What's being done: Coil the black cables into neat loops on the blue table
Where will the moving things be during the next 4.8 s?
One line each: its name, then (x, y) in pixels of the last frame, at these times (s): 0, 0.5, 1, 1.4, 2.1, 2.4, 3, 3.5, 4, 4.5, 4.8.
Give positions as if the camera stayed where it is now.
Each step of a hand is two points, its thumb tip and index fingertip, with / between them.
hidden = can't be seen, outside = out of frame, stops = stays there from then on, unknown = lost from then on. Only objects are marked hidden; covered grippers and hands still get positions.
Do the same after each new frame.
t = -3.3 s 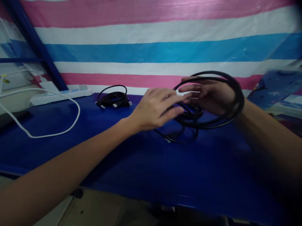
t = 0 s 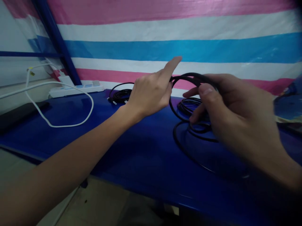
black HDMI cable: (196, 107) (192, 111) (199, 109) (195, 86) (210, 79) (197, 87) (189, 113) (192, 97) (192, 133) (188, 108) (195, 111)
left hand: (171, 88)/(181, 66) (172, 92)/(186, 74) (186, 92)/(187, 101) (183, 86)/(198, 87) (187, 82)/(200, 85) (180, 76)/(180, 76) (221, 98)/(214, 99) (184, 73)/(183, 80) (186, 110)/(198, 101) (167, 100)/(184, 65) (175, 106)/(187, 101)
right hand: (195, 89)/(185, 84) (188, 95)/(178, 80) (187, 104)/(188, 84) (179, 109)/(180, 76) (177, 112)/(170, 102) (216, 69)/(197, 88) (211, 64)/(191, 99) (189, 101)/(197, 76) (185, 108)/(190, 113) (179, 102)/(181, 113) (181, 110)/(199, 120)

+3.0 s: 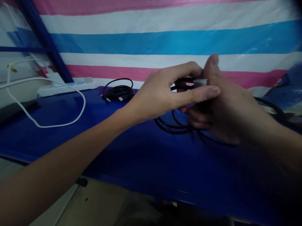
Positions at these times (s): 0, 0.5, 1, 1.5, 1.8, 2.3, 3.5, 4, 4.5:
black HDMI cable: (184, 107) (187, 90) (188, 128) (183, 101) (190, 105) (205, 82) (198, 77) (204, 66) (198, 91)
left hand: (217, 88)/(210, 90) (178, 63)/(178, 71) (181, 103)/(194, 94) (162, 94)/(178, 56) (169, 101)/(182, 95) (199, 70)/(207, 70) unknown
right hand: (206, 50)/(186, 91) (184, 94)/(192, 67) (180, 102)/(185, 107) (173, 96)/(176, 107) (176, 104)/(194, 114) (199, 73)/(220, 87) (171, 104)/(167, 67) (199, 70)/(198, 68) (195, 78)/(206, 90)

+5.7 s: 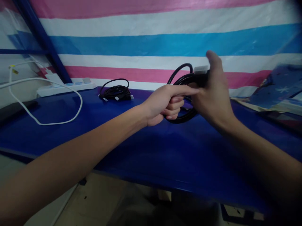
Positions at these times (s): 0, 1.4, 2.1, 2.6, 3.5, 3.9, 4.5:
black HDMI cable: (186, 94) (192, 79) (172, 108) (170, 108) (183, 90) (189, 90) (189, 98)
left hand: (200, 88)/(172, 98) (203, 105)/(207, 98) (175, 99)/(167, 99) (180, 99)/(168, 100) (180, 90)/(175, 88) (199, 69)/(173, 93) (187, 91)/(181, 91)

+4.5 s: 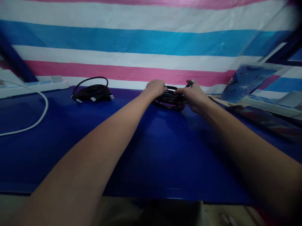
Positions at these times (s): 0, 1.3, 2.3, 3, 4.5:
black HDMI cable: (170, 96) (168, 99) (167, 98) (157, 96) (152, 98)
black HDMI cable: (92, 90) (92, 90) (92, 90) (96, 88) (51, 23)
left hand: (167, 89)/(163, 90) (161, 98)/(158, 94) (162, 93)/(157, 87) (108, 93)/(103, 91) (48, 13)/(66, 28)
right hand: (174, 91)/(182, 81) (177, 98)/(179, 93) unknown

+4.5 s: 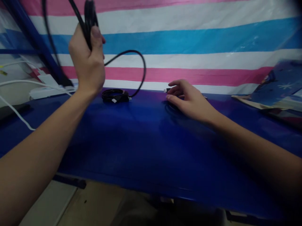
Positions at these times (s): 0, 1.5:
black HDMI cable: (90, 35) (209, 71)
left hand: (92, 27)/(102, 37) (190, 111)/(188, 114)

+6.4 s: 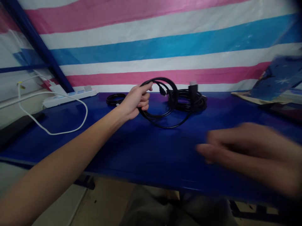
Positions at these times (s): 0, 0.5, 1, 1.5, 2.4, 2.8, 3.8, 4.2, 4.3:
black HDMI cable: (159, 100) (157, 81) (158, 98) (156, 103) (156, 96) (174, 86) (177, 93) (182, 93) (184, 89)
left hand: (152, 82)/(150, 89) (146, 69)/(152, 77) unknown

